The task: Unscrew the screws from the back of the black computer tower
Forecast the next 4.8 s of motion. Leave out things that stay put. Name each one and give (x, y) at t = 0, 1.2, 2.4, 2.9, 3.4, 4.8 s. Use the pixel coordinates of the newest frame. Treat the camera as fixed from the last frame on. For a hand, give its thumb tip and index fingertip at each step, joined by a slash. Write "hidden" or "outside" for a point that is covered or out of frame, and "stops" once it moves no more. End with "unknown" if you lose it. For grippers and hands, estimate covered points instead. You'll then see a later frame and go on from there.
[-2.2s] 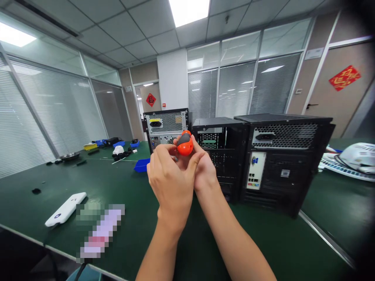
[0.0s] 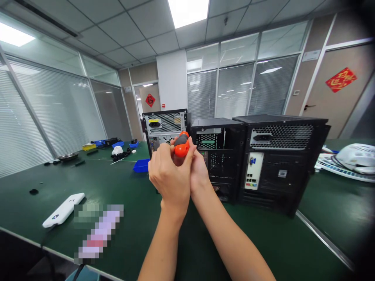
left hand: (192, 146)/(177, 155) (188, 152)/(179, 149) (179, 148)/(176, 149) (172, 147)/(176, 146) (171, 145)/(177, 147) (174, 152)/(182, 155)
right hand: (185, 138)/(180, 139) (185, 143)/(177, 133) (182, 142)/(178, 136) (180, 143)/(177, 137) (178, 152)/(177, 146) (184, 147)/(180, 148)

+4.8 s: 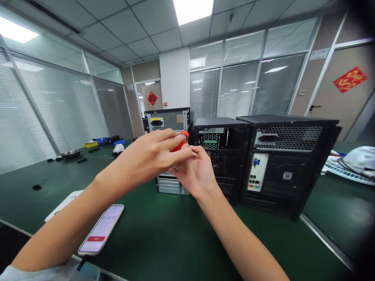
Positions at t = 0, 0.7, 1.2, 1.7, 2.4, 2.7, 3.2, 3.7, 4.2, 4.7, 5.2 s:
left hand: (177, 152)/(186, 155) (181, 154)/(188, 157) (183, 154)/(161, 151) (189, 141)/(174, 147) (192, 144)/(177, 152) (195, 144)/(179, 150) (193, 149)/(181, 148) (191, 150)/(179, 145) (189, 152)/(183, 145) (187, 154)/(182, 143) (182, 152)/(184, 141)
right hand: (187, 146)/(183, 147) (185, 133)/(179, 138) (183, 130)/(182, 142) (186, 131)/(181, 143) (187, 141)/(181, 149) (186, 141)/(179, 149) (185, 146)/(177, 150) (182, 150)/(180, 147) (184, 150)/(182, 144) (190, 139)/(180, 143) (186, 142)/(181, 140)

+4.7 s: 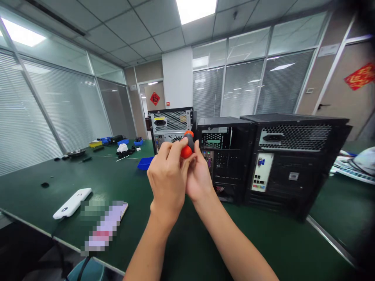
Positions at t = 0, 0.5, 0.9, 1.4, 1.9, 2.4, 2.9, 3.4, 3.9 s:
left hand: (191, 153)/(186, 142) (186, 151)/(188, 140) (186, 155)/(186, 143) (185, 158)/(178, 144) (194, 154)/(177, 156) (196, 147)/(183, 153) (198, 146)/(187, 149) (195, 148)/(186, 144) (192, 149)/(183, 138)
right hand: (194, 138)/(184, 142) (190, 141)/(185, 139) (191, 142)/(182, 141) (187, 141)/(179, 144) (191, 137)/(182, 149) (194, 133)/(185, 143) (195, 131)/(187, 137) (192, 135)/(187, 137) (189, 137)/(186, 134)

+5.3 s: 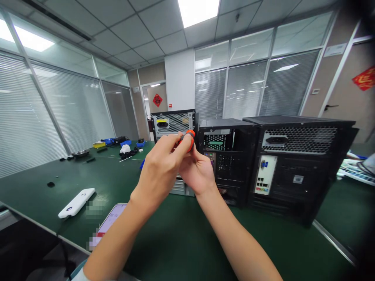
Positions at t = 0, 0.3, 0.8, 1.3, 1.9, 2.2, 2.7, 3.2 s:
left hand: (184, 148)/(190, 137) (186, 149)/(192, 138) (179, 151)/(191, 147) (180, 153)/(184, 142) (197, 149)/(181, 143) (197, 150)/(182, 142) (198, 149)/(185, 139) (198, 149)/(189, 138)
right hand: (188, 144)/(184, 133) (188, 142)/(187, 133) (194, 135)/(184, 140) (189, 134)/(183, 141) (192, 131)/(184, 142) (193, 132)/(187, 140) (195, 136)/(189, 141) (192, 141)/(190, 137)

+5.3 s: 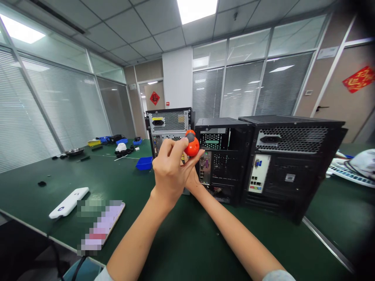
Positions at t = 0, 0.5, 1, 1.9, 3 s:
left hand: (201, 151)/(190, 144) (202, 149)/(191, 142) (201, 149)/(192, 142) (194, 147)/(181, 144) (225, 235)/(229, 225)

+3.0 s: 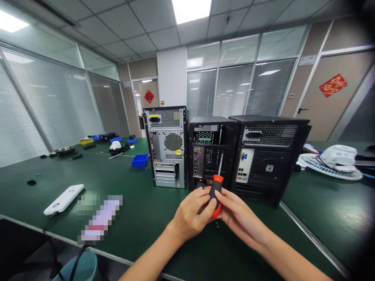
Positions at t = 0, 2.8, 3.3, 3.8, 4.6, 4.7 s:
small metal screw: (217, 225) (191, 191) (192, 191) (192, 191) (195, 177) (192, 178)
left hand: (214, 211)/(218, 202) (190, 187)/(191, 191) (192, 188)/(192, 191) (193, 188)/(193, 190) (188, 188)/(187, 188) (190, 190)/(188, 190)

